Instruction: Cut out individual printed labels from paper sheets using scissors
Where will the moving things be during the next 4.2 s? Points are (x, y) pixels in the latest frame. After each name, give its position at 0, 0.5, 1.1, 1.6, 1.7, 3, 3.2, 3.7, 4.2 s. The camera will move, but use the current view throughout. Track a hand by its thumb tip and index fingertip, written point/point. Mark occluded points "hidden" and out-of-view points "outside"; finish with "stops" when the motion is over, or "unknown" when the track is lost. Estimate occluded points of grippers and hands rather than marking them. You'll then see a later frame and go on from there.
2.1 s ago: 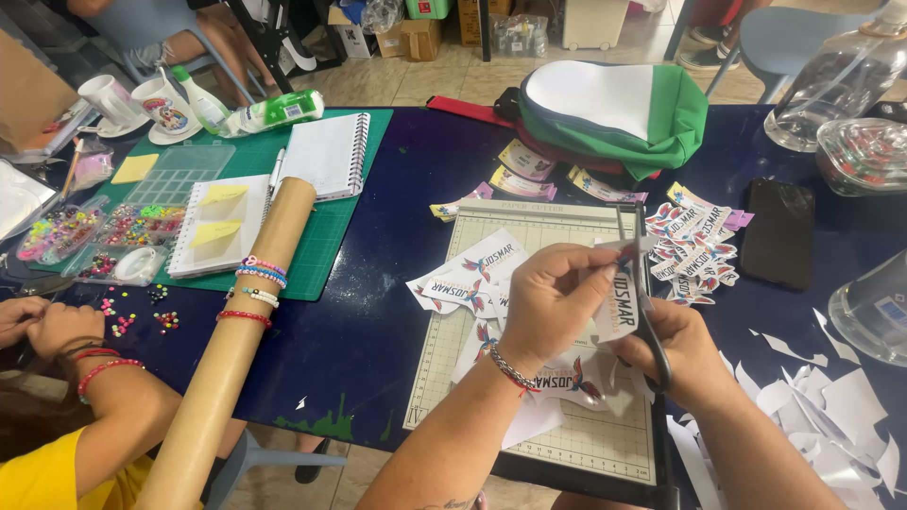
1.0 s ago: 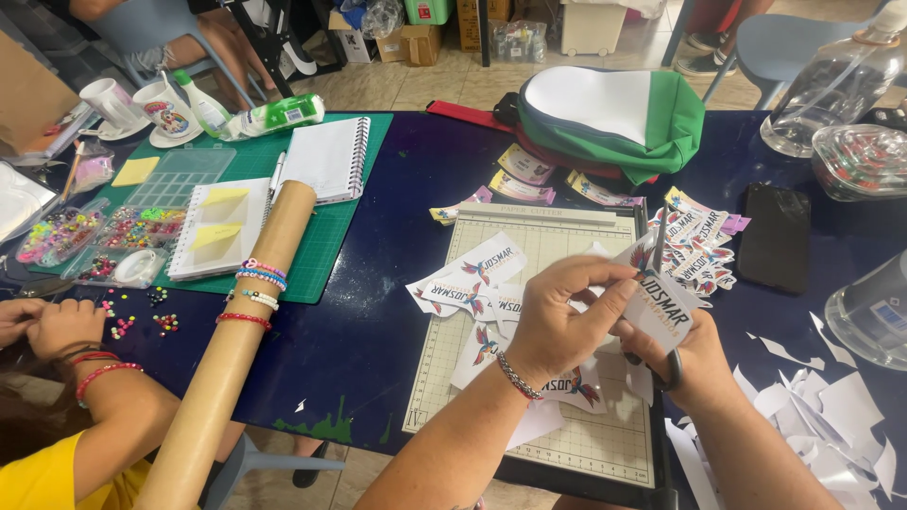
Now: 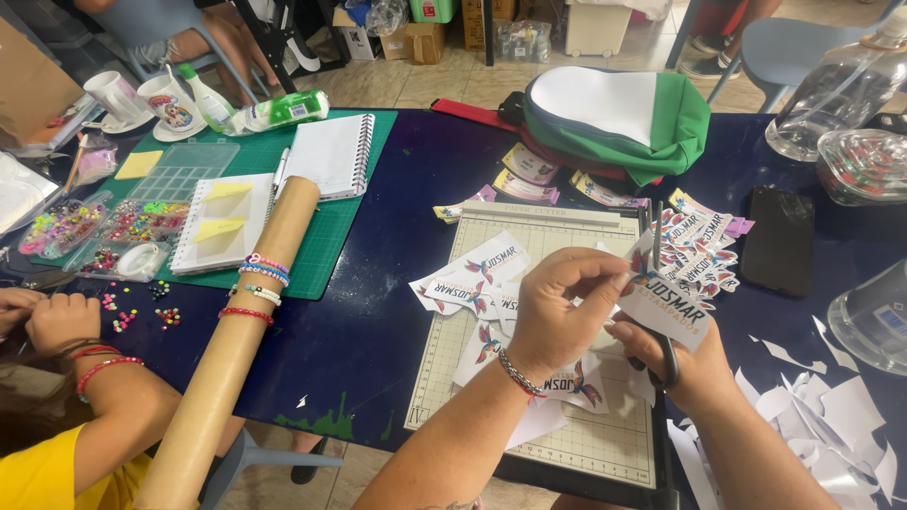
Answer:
black-handled scissors: (656, 276) (646, 308) (651, 301) (650, 302) (651, 301) (655, 299) (650, 300) (642, 305) (667, 296)
white JOSMAR bird label: (663, 300) (614, 285) (615, 282) (616, 278) (616, 282) (615, 280) (606, 276) (593, 263) (629, 283)
left hand: (623, 273)/(621, 265) (605, 266)/(602, 251) (620, 286)/(628, 266) (613, 281)/(617, 256) (621, 287)/(628, 264) (621, 283)/(617, 251) (613, 270)/(602, 246) (597, 258)/(579, 244) (624, 277)/(599, 277)
right hand: (610, 328)/(618, 336) (622, 356)/(616, 345) (627, 350)/(619, 333) (639, 349)/(616, 322) (635, 348)/(614, 322) (632, 339)/(623, 325) (631, 343)/(616, 322) (626, 352)/(613, 332) (650, 329)/(633, 314)

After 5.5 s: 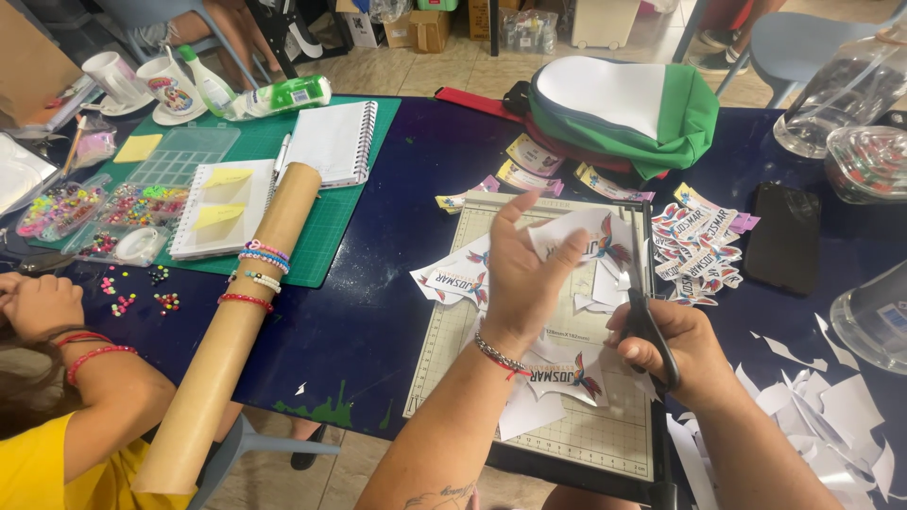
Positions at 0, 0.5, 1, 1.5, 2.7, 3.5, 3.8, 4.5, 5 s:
white JOSMAR bird label: (584, 238) (590, 256) (590, 240) (598, 250) (603, 256) (606, 261) (607, 261) (595, 254) (600, 240)
left hand: (588, 238)/(545, 201) (609, 264)/(574, 208) (600, 254)/(558, 205) (607, 267)/(568, 209) (616, 270)/(591, 218) (627, 277)/(603, 228) (627, 276)/(604, 228) (612, 261)/(596, 231) (616, 263)/(606, 235)
right hand: (612, 348)/(609, 327) (620, 347)/(608, 319) (614, 350)/(607, 327) (622, 355)/(607, 332) (628, 346)/(615, 337) (624, 337)/(622, 333) (621, 336)/(620, 329) (624, 334)/(617, 324) (629, 355)/(601, 321)

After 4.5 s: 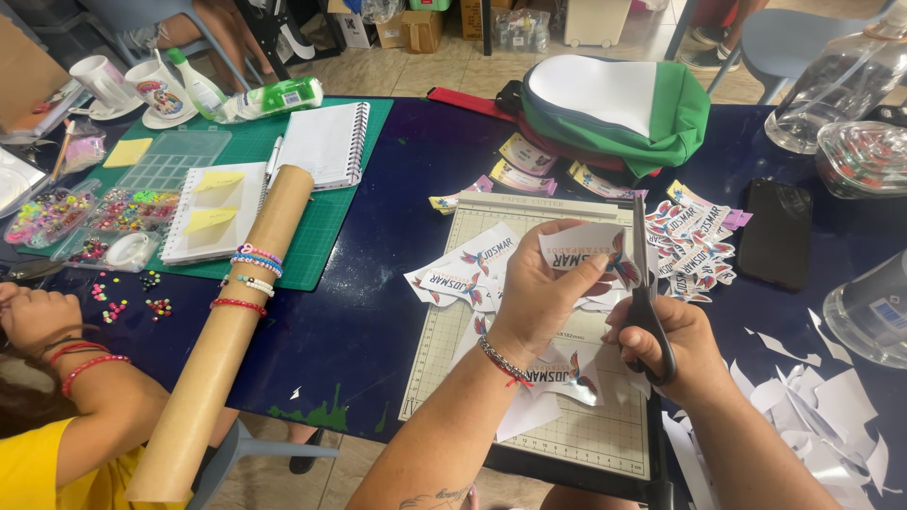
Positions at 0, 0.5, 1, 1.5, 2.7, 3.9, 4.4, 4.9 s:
white JOSMAR bird label: (587, 254) (592, 239) (613, 238) (612, 239) (625, 230) (643, 239) stops
left hand: (604, 260)/(588, 231) (608, 262)/(598, 234) (611, 269)/(583, 220) (610, 268)/(582, 221) (604, 259)/(573, 215) (609, 264)/(601, 250) (612, 265)/(603, 255) (620, 271)/(610, 266)
right hand: (618, 333)/(611, 323) (622, 354)/(595, 320) (622, 347)/(604, 314) (620, 348)/(603, 313) (611, 344)/(601, 326) (619, 348)/(606, 328) (624, 342)/(607, 326) (627, 333)/(615, 323)

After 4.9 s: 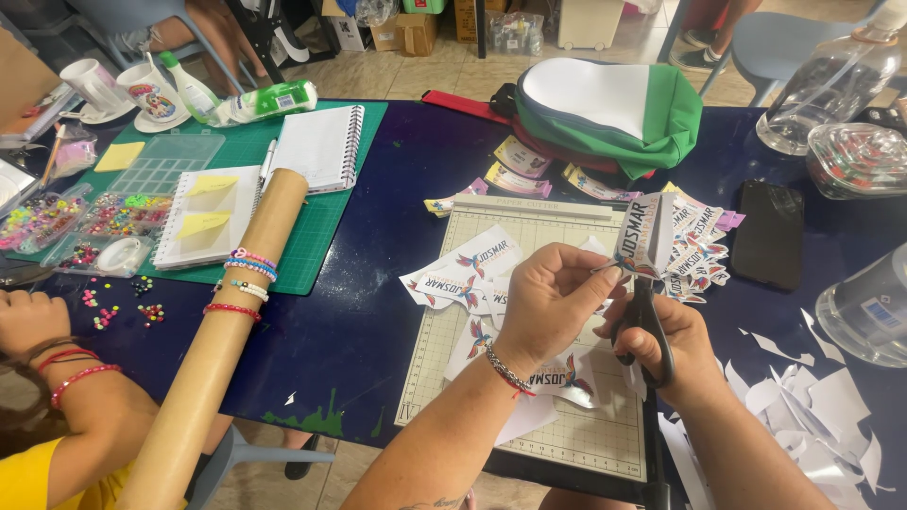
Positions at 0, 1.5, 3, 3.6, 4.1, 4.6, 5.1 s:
black-handled scissors: (643, 297) (628, 309) (636, 297) (636, 297) (635, 298) (629, 300) (644, 293)
white JOSMAR bird label: (639, 237) (618, 262) (599, 255) (600, 255) (597, 249) (593, 244) (608, 244)
left hand: (615, 273)/(605, 268) (615, 276)/(611, 258) (586, 259)/(545, 214) (587, 261)/(547, 213) (583, 255)/(540, 213) (578, 247)/(533, 209) (585, 252)/(540, 211)
right hand: (622, 335)/(610, 325) (603, 337)/(602, 328) (628, 345)/(602, 313) (616, 340)/(600, 308) (615, 339)/(599, 317) (614, 344)/(598, 334) (624, 333)/(611, 320)

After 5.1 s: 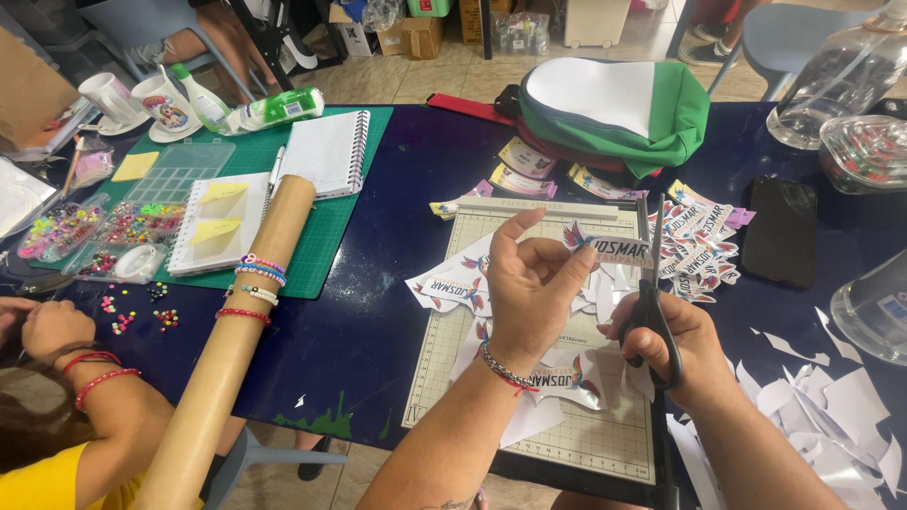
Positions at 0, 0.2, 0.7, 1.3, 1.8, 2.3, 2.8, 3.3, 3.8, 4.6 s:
black-handled scissors: (649, 295) (644, 297) (623, 305) (612, 312) (564, 384) (574, 401) (688, 313) (708, 305) (730, 304) (731, 287)
white JOSMAR bird label: (611, 245) (604, 245) (580, 242) (565, 247) (524, 247) (550, 209) hidden hidden hidden hidden
white JOSMAR bird label: (565, 380) (565, 380) (565, 380) (565, 380) (565, 380) (565, 380) (565, 380) (565, 380) (565, 380) (595, 372)
white JOSMAR bird label: hidden hidden hidden hidden hidden hidden (536, 312) (560, 314) (567, 301) (520, 287)
left hand: (588, 254)/(542, 214) (581, 248)/(536, 212) (551, 235)/(511, 207) (542, 232)/(502, 206) (501, 263)/(501, 243) (544, 217)/(544, 187) (535, 330)/(553, 287) (562, 336)/(571, 290) (590, 323)/(589, 316) (583, 371)/(566, 373)
right hand: (629, 335)/(616, 322) (626, 335)/(615, 324) (613, 350)/(609, 344) (598, 357)/(604, 355) (590, 448)/(530, 395) (604, 469)/(523, 393) (726, 329)/(620, 294) (742, 324)/(642, 276) (774, 316)/(657, 271) (733, 302)/(674, 260)

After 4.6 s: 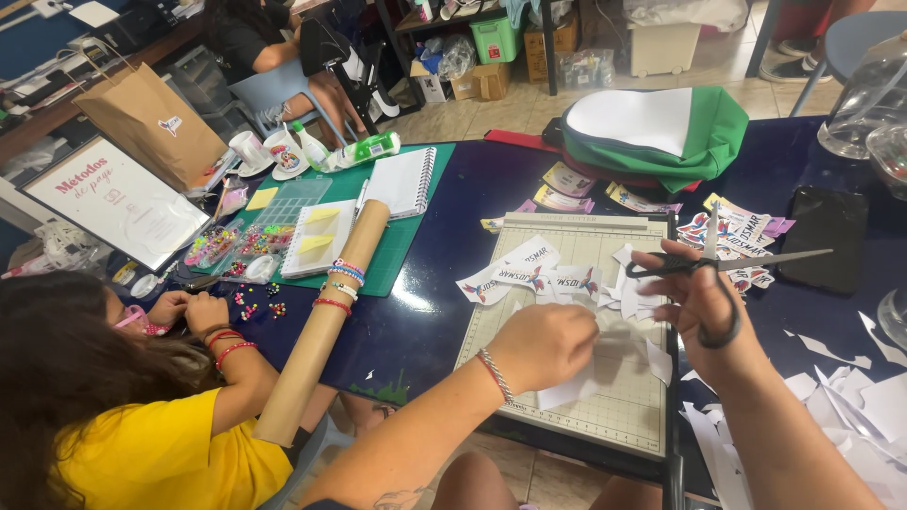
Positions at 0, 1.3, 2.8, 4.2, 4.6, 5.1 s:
black-handled scissors: (710, 265) (651, 285) (648, 284) (662, 293) stops
white JOSMAR bird label: (607, 347) (542, 186) (549, 190) (581, 211) (583, 213) (595, 225)
left hand: (591, 341)/(577, 343) (616, 246)/(617, 209) (613, 251)/(612, 224) (630, 268)/(631, 240) (629, 268)/(629, 240) (629, 276)/(630, 249)
right hand: (705, 274)/(667, 247) (632, 317)/(627, 287) (622, 318)/(627, 304) (635, 311)/(634, 302) (627, 308)/(634, 310) (624, 304)/(639, 312)

